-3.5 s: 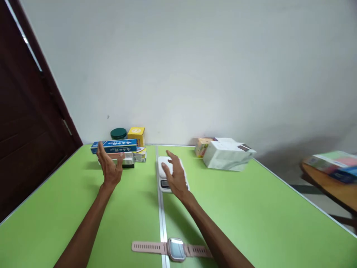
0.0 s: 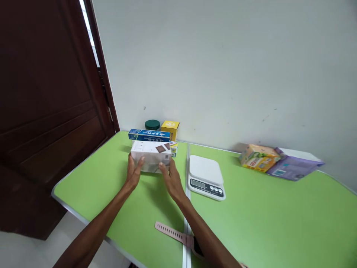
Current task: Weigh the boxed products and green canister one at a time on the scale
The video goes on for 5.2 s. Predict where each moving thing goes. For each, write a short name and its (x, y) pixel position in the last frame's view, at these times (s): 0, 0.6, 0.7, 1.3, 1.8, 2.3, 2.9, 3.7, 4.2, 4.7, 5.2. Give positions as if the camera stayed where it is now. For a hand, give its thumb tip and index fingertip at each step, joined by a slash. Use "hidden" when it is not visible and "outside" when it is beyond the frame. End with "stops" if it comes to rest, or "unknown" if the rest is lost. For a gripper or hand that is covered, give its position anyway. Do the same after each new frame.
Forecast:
white carton with brown squares: (151, 156) (143, 151) stops
purple and white pack: (293, 165) (293, 165) (293, 165) (293, 165) (303, 170) (333, 218) (230, 168) (207, 162) (209, 163) (135, 165) (129, 160)
orange pack: (259, 158) (259, 158) (259, 158) (259, 158) (265, 159) (275, 178) (270, 181) stops
left hand: (144, 156)/(138, 148) (138, 153)/(120, 144) (149, 157)/(127, 141) (269, 169)/(240, 144) (270, 169)/(258, 155) (281, 195)/(265, 169) (229, 188)/(217, 160) (185, 177)/(173, 160) (213, 178)/(196, 154) (140, 175)/(131, 165) (132, 168)/(118, 156)

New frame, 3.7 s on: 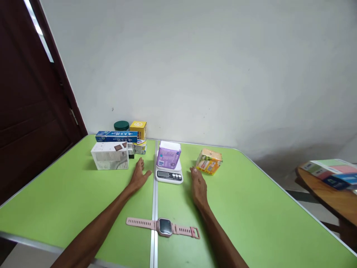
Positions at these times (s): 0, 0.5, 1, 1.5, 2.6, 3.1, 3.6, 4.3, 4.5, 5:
purple and white pack: (168, 155) (169, 155) (104, 168) (97, 165) stops
orange pack: (209, 162) (209, 162) (209, 162) (209, 162) (213, 159) (168, 152) (167, 154) (169, 153) (167, 157) (119, 169)
left hand: (152, 170)/(142, 157) (171, 166)/(159, 149) (109, 177)/(99, 169) (100, 172)/(84, 163) (219, 169)/(204, 151) (172, 162)/(163, 146) (150, 168)/(141, 154) (172, 166)/(160, 149) (171, 170)/(157, 151) (125, 177)/(114, 166)
right hand: (194, 170)/(189, 167) (173, 156)/(174, 150) unknown

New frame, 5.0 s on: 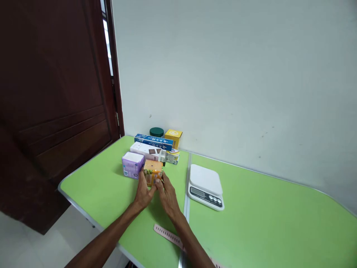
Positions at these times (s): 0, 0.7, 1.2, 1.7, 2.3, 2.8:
purple and white pack: (133, 165) (133, 165) (130, 163) (146, 176) (209, 170) (205, 171)
left hand: (158, 182)/(148, 168) (127, 169)/(124, 164) (121, 158)/(128, 158) (137, 184)/(139, 171) (207, 176)/(198, 163) (181, 173)/(175, 166)
right hand: (157, 179)/(159, 169) (142, 194)/(145, 181) (123, 174)/(138, 166) (142, 212)/(168, 187) (217, 182)/(220, 172) (235, 196)/(236, 193)

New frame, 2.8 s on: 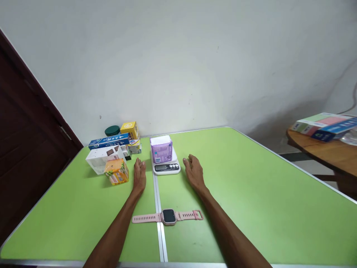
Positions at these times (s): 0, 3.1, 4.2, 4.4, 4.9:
orange pack: (117, 171) (150, 150) (163, 148) (163, 148) (164, 144)
left hand: (143, 161)/(139, 157) (150, 158)/(149, 153) unknown
right hand: (184, 158)/(186, 155) (154, 154)/(160, 140) (184, 156)/(184, 153) (182, 155)/(182, 149) (161, 151)/(173, 141)

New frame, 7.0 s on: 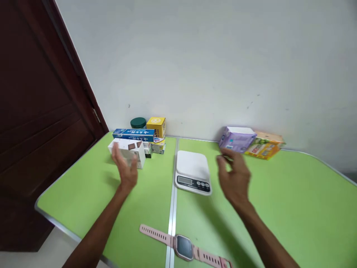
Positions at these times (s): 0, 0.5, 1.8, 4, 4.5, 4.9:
white carton with brown squares: (128, 152) (128, 153) (260, 151) stops
left hand: (135, 155)/(117, 144) (113, 153)/(115, 154) (156, 158)/(153, 152) (200, 174)/(184, 148) (119, 138)/(110, 136) (118, 132)/(115, 131)
right hand: (215, 157)/(217, 150) (131, 163)/(140, 150) (230, 174)/(230, 168) (268, 173)/(272, 172) unknown

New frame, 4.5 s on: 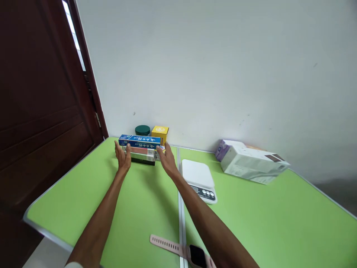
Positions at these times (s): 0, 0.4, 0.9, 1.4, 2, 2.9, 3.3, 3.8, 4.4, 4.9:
blue toothpaste box: (140, 141) (145, 142) (197, 165) (197, 170) (210, 172) (263, 183) stops
pink and white long box: (139, 151) (139, 151) (139, 151) (139, 151) (139, 151) (139, 151) (139, 151) (139, 151) (143, 148) (197, 168)
left hand: (129, 144)/(116, 141) (128, 137)/(123, 136) (180, 169)/(170, 157) (169, 169)/(163, 162) (191, 177)/(178, 162) (263, 197)/(229, 174) (272, 213)/(233, 179) (137, 155)/(120, 150) (134, 148)/(129, 145) (184, 179)/(175, 164)

